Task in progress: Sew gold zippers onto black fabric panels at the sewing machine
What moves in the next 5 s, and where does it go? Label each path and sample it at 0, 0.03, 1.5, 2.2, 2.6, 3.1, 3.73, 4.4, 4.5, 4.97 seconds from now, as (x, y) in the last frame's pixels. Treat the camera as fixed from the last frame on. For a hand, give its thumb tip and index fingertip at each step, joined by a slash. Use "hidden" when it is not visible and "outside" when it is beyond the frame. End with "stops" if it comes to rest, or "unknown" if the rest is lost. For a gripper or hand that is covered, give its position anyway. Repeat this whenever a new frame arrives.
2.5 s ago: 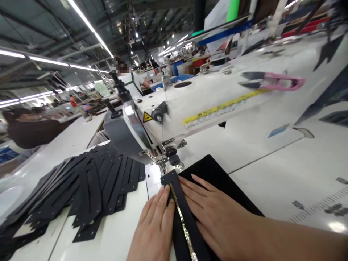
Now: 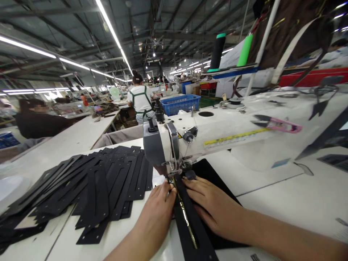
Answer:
black fabric panel with gold zipper and slotted trim: (195, 207) (195, 207) (199, 186) (192, 201) (195, 202) (201, 187) (202, 176) (202, 171) stops
left hand: (169, 202)/(180, 192) (169, 203)/(180, 193) (168, 197)/(177, 188) (176, 206)/(183, 196) (173, 208)/(183, 196) (176, 213)/(186, 209) (170, 198)/(179, 194) (170, 195)/(176, 191) (169, 193)/(175, 191) (169, 191)/(174, 191)
right hand: (198, 210)/(180, 196) (200, 217)/(181, 204) (192, 214)/(188, 221) (182, 184)/(184, 189) (183, 174)/(184, 180) (193, 215)/(177, 213) (188, 196)/(178, 201) (181, 186)/(174, 190) (181, 185)/(176, 190) (182, 183)/(180, 190)

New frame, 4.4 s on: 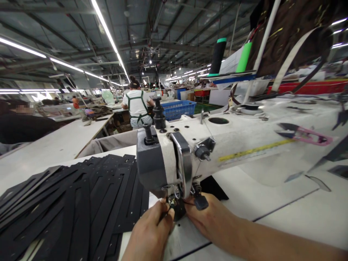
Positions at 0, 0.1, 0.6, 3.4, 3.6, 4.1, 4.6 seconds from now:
black fabric panel with gold zipper and slotted trim: (208, 188) (207, 188) (207, 186) (232, 250) (217, 238) (226, 222) (227, 226)
left hand: (169, 223)/(177, 216) (168, 220)/(176, 216) (168, 216)/(174, 215) (178, 229)/(182, 224) (170, 214)/(175, 212) (172, 220)/(179, 215) (170, 224)/(178, 215)
right hand: (184, 210)/(175, 216) (184, 209)/(177, 216) (185, 206)/(182, 214) unknown

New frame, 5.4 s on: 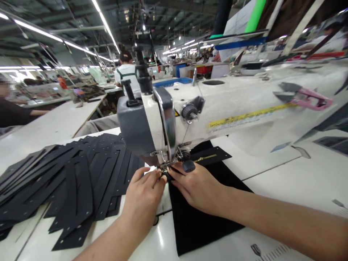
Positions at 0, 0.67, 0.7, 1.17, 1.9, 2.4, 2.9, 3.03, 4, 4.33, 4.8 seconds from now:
black fabric panel with gold zipper and slotted trim: (204, 199) (204, 197) (203, 196) (201, 192) (213, 260) (205, 235) (231, 234) (216, 232) (210, 206) (213, 208) (205, 198)
left hand: (162, 181)/(169, 180) (161, 178)/(166, 180) (161, 178)/(166, 180) (159, 176)/(164, 178) (172, 229)/(187, 223) (188, 199)/(191, 208) (173, 256)/outside outside (169, 204)/(177, 194) (167, 203)/(175, 196) (165, 204)/(169, 182)
right hand: (175, 181)/(167, 172) (174, 178)/(167, 172) (174, 178)/(167, 172) (177, 174)/(168, 171) (214, 200)/(216, 217) (209, 250)/(192, 246) unknown

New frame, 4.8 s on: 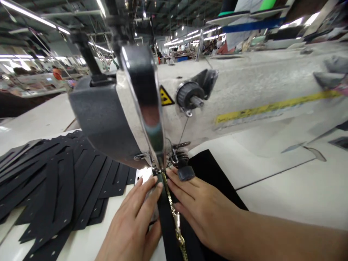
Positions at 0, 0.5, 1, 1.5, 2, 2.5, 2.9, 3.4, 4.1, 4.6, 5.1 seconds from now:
black fabric panel with gold zipper and slotted trim: (204, 210) (208, 221) (206, 219) (203, 207) (195, 201) (181, 199) (182, 196) (194, 182) (197, 167) (193, 169) (191, 163)
left hand: (157, 213)/(163, 188) (163, 216)/(169, 194) (155, 202)/(168, 189) (156, 231)/(170, 218) (156, 209)/(167, 200) (154, 193)/(166, 187) (154, 198)/(165, 188) (150, 212)/(164, 205) (154, 195)/(164, 189) (153, 202)/(162, 194) (155, 187)/(160, 184)
right hand: (179, 204)/(167, 184) (175, 206)/(167, 183) (172, 213)/(166, 196) (181, 224)/(169, 199) (176, 198)/(162, 180) (169, 178)/(164, 177) (168, 166)/(167, 168) (171, 221)/(162, 209) (167, 193)/(158, 189) (173, 193)/(162, 186) (174, 177)/(163, 179)

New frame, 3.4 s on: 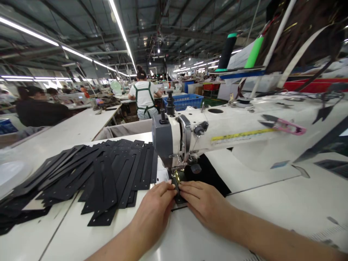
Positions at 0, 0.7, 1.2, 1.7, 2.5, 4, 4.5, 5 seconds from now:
black fabric panel with gold zipper and slotted trim: (201, 178) (203, 169) (201, 171) (199, 167) (208, 173) (216, 193) (209, 197) (207, 199)
left hand: (171, 196)/(180, 194) (174, 185)/(180, 184) (172, 191)/(178, 188) (173, 182)/(176, 182) (179, 194)/(182, 189) (218, 215)/(226, 207) (171, 186)/(175, 182) (173, 185)/(176, 185)
right hand: (186, 200)/(179, 196) (182, 186)/(175, 184) (187, 186)/(178, 182) (187, 176)/(178, 178) (196, 195)/(189, 185) unknown

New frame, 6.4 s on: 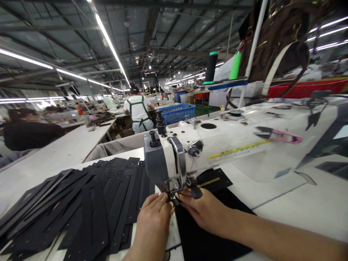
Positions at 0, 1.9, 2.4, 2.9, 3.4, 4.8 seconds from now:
black slotted strip: hidden (103, 227) (112, 242) outside outside outside
left hand: (171, 205)/(174, 207) (99, 240)/(96, 225) unknown

